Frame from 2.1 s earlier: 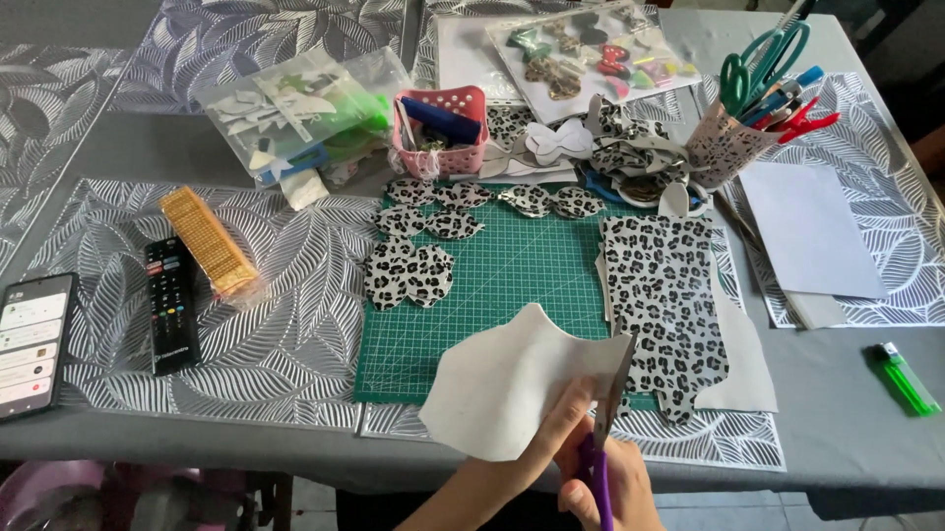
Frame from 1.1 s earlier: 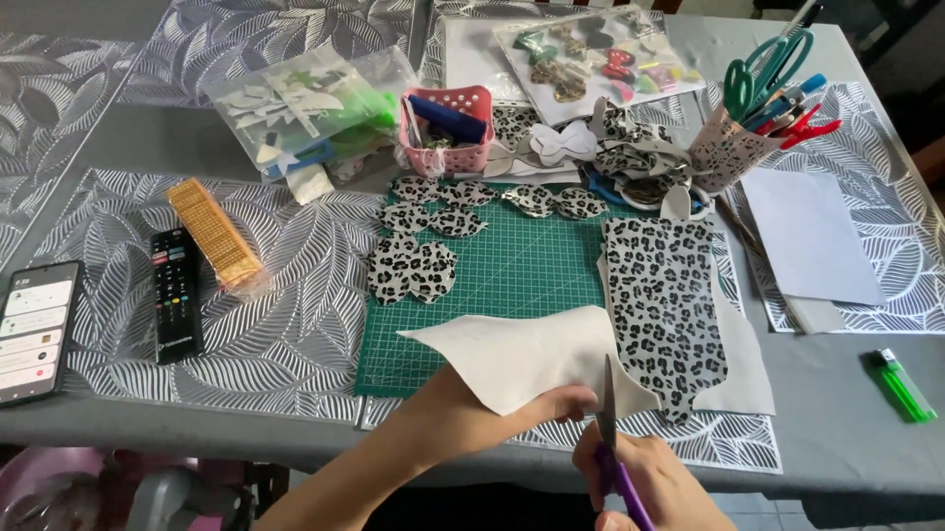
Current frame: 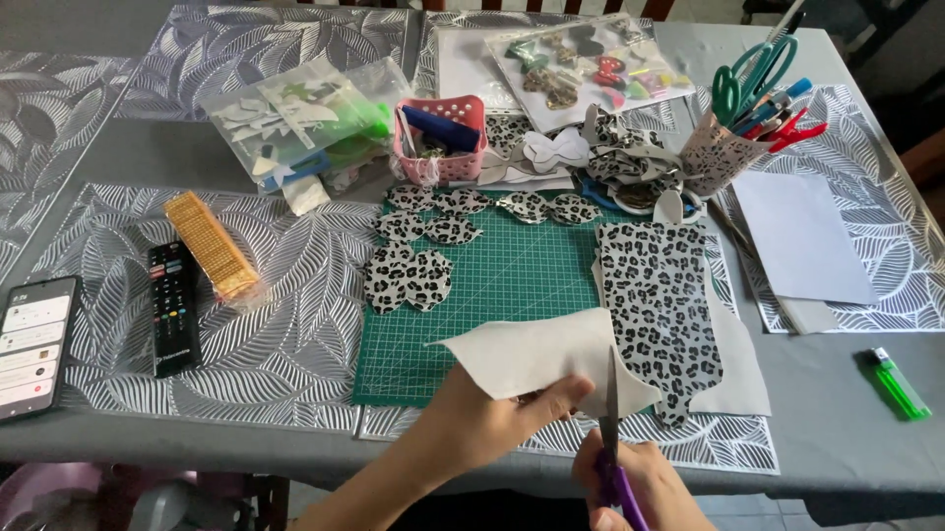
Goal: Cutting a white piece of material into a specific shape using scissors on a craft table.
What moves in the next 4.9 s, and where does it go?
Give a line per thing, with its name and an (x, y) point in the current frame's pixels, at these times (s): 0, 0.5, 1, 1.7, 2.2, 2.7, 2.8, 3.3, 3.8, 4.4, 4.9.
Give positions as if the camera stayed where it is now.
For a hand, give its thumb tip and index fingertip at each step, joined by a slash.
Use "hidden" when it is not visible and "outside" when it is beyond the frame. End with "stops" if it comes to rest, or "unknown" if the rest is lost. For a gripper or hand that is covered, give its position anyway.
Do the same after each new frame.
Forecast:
white piece of material with leopard-print reverse: (539, 354) (535, 382) (530, 387) (509, 358) (506, 363) (507, 359) (507, 360) (513, 360) (515, 359) (524, 358) (527, 344)
left hand: (583, 396)/(575, 357) (579, 411)/(569, 384) (575, 414)/(570, 378) (576, 406)/(547, 357) (578, 411)/(550, 368) (573, 412)/(547, 361) (573, 413)/(544, 354) (577, 415)/(548, 350) (573, 418)/(548, 344) (576, 412)/(546, 340) (569, 414)/(552, 348)
right hand: (592, 515)/(584, 493) (588, 517)/(570, 498) (589, 515)/(575, 496) (570, 516)/(575, 507) (584, 511)/(573, 498) (581, 511)/(588, 507) (578, 513)/(591, 509) (584, 522)/(580, 501) (585, 519)/(593, 510) (579, 517)/(589, 509) (580, 519)/(599, 514)

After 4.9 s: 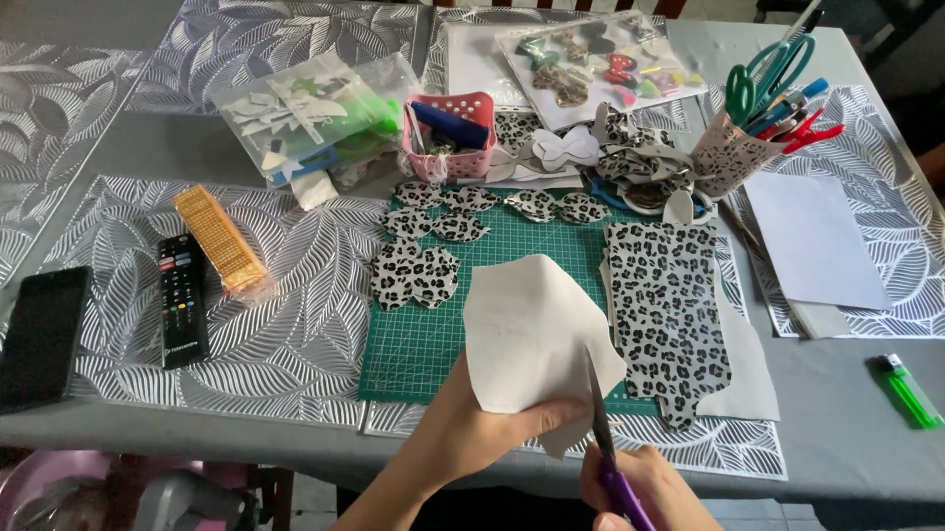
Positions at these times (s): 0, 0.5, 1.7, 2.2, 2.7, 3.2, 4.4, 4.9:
purple-handled scissors: (605, 445) (592, 441) (597, 452) (602, 455) (605, 457) (609, 468) (616, 504) (625, 499)
white piece of material with leopard-print reverse: (536, 339) (540, 339) (553, 349) (553, 349) (552, 354) (553, 350) (559, 368) (579, 369)
left hand: (578, 410)/(561, 344) (567, 404)/(543, 382) (569, 424)/(541, 421) (572, 426)/(542, 423) (547, 466)/(562, 416) (577, 404)/(559, 391) (589, 432)/(581, 402) (592, 354)/(578, 305)
right hand: (586, 515)/(604, 511) (584, 502)/(586, 505) (591, 516)/(592, 509) (588, 519)/(610, 514) (590, 527)/(620, 520) (585, 506)/(588, 508) (578, 500)/(577, 488) (584, 492)/(603, 509)

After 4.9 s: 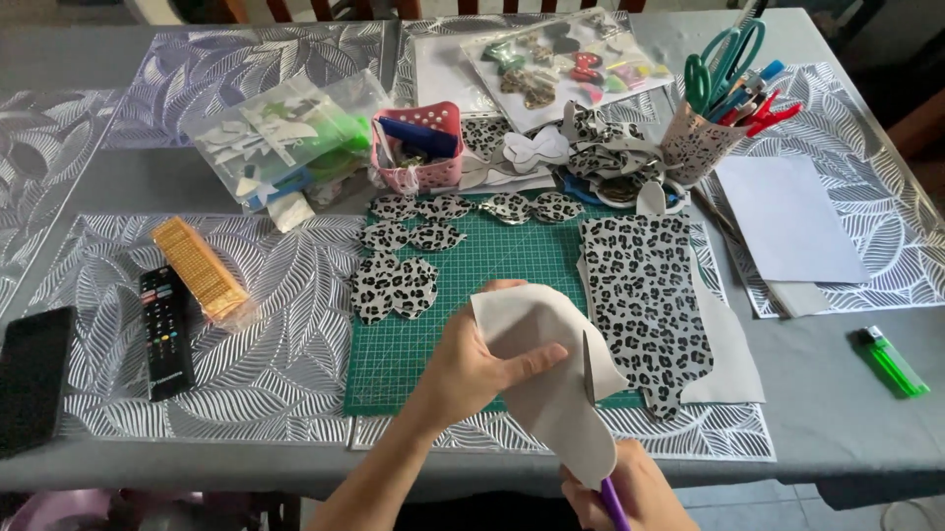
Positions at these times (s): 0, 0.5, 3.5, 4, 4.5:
purple-handled scissors: (610, 494) (606, 503) hidden (598, 423) (601, 435)
white piece of material with leopard-print reverse: (549, 369) (548, 382) (545, 411) (539, 416) (544, 406)
left hand: (559, 353)/(547, 305) (549, 371)/(543, 318) (537, 412)/(506, 318) (530, 414)/(503, 305) (530, 414)/(523, 291)
right hand: (569, 491)/(589, 506) (557, 489)/(575, 489) unknown

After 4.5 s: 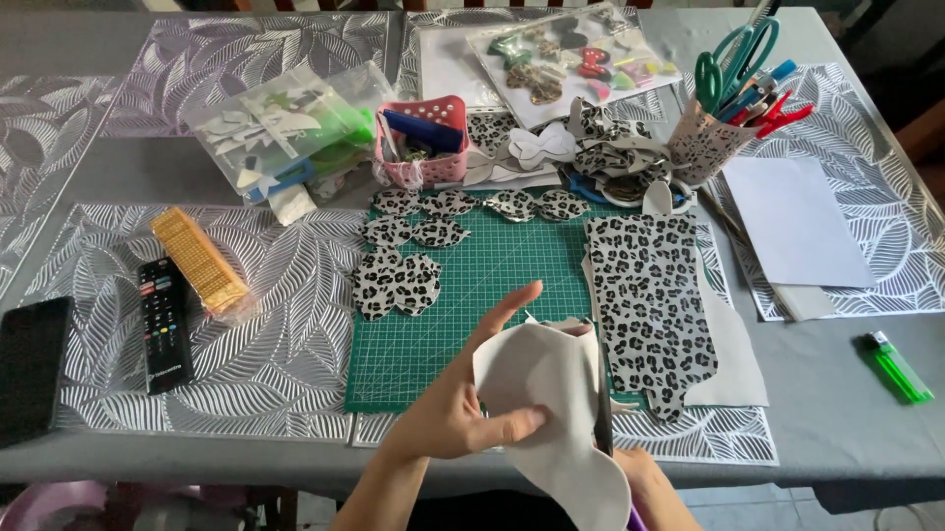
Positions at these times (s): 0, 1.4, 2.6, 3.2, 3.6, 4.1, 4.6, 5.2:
left hand: (540, 414)/(533, 288) (583, 388)/(568, 397) (572, 397)/(541, 417) (565, 397)/(545, 415) (561, 395)/(544, 411) (570, 401)/(533, 428) (568, 406)/(543, 428) (576, 405)/(559, 416)
right hand: (587, 504)/(608, 498) (568, 491)/(556, 468) (571, 491)/(568, 481) (574, 491)/(597, 498) (579, 489)/(605, 509) (579, 500)/(602, 497) (587, 502)/(612, 506) (584, 511)/(602, 500)

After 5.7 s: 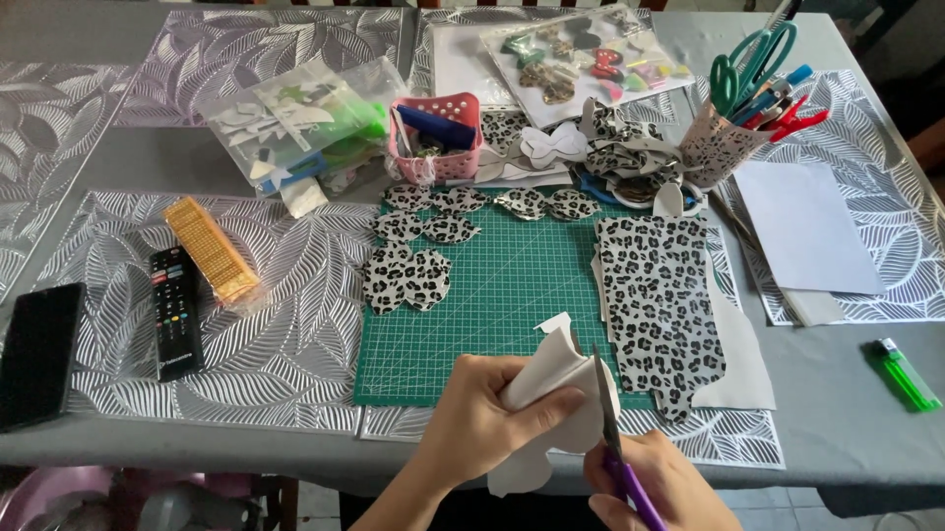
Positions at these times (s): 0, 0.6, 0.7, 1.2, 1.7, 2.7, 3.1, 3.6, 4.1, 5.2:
purple-handled scissors: (613, 447) (610, 449) (614, 456) (616, 458) (613, 459) (610, 439) (605, 437) (606, 434) (605, 431) (596, 416)
white piece of material with leopard-print reverse: (558, 398) (556, 407) (569, 414) (573, 417) (572, 412) (525, 396) (523, 395) (521, 394) (519, 390) (546, 335)
left hand: (582, 401)/(564, 416) (581, 393)/(570, 403) (585, 399)/(579, 403) (588, 406)/(585, 410) (583, 395)/(566, 412) (560, 390)/(531, 392) (561, 394)/(528, 393) (557, 394)/(541, 385) (556, 394)/(543, 378) (572, 478)/(553, 468)
right hand: (592, 494)/(613, 500) (582, 493)/(605, 498) (582, 490)/(582, 490) (570, 485)/(558, 465) (570, 475)/(570, 478) (591, 507)/(616, 496) (590, 499)/(613, 489) (591, 488)/(610, 490) (589, 482)/(612, 491) (575, 463)/(587, 471)

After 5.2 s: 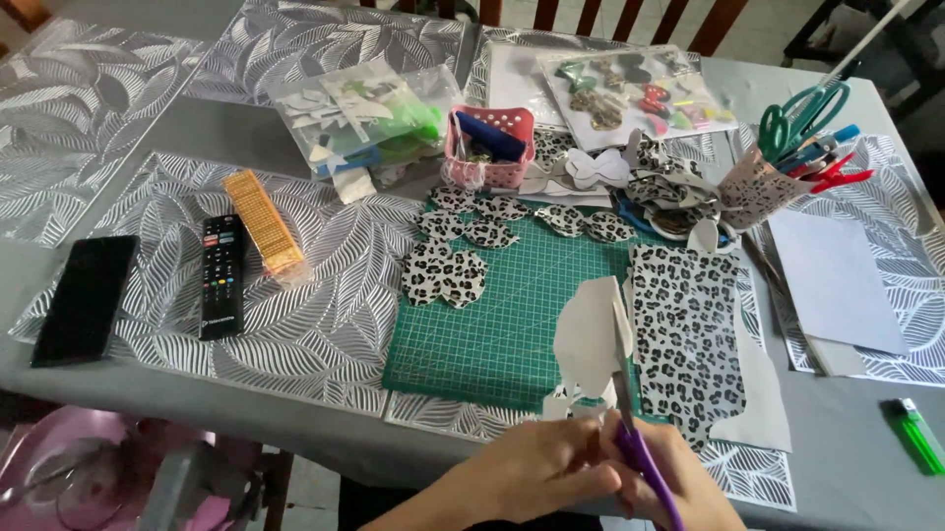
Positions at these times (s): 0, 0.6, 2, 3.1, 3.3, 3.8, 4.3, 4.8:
purple-handled scissors: (628, 428) (606, 420) (607, 447) (609, 449) (603, 449) stops
white piece of material with leopard-print reverse: (591, 342) (583, 328) (564, 322) (565, 326) (557, 337) (553, 348) (563, 348) (574, 355)
left hand: (611, 477)/(580, 472) (566, 373)/(560, 383) (586, 404)/(556, 381) (587, 398)/(563, 378) (585, 407)/(558, 334) (579, 412)/(558, 352) (585, 407)/(572, 352) (591, 411)/(552, 428)
right hand: (605, 468)/(611, 481) (572, 453)/(582, 454) (587, 508)/(600, 494) (577, 497)/(599, 503) (570, 507)/(581, 500) (563, 511)/(572, 498) (568, 498)/(585, 510) (572, 502)/(592, 498)

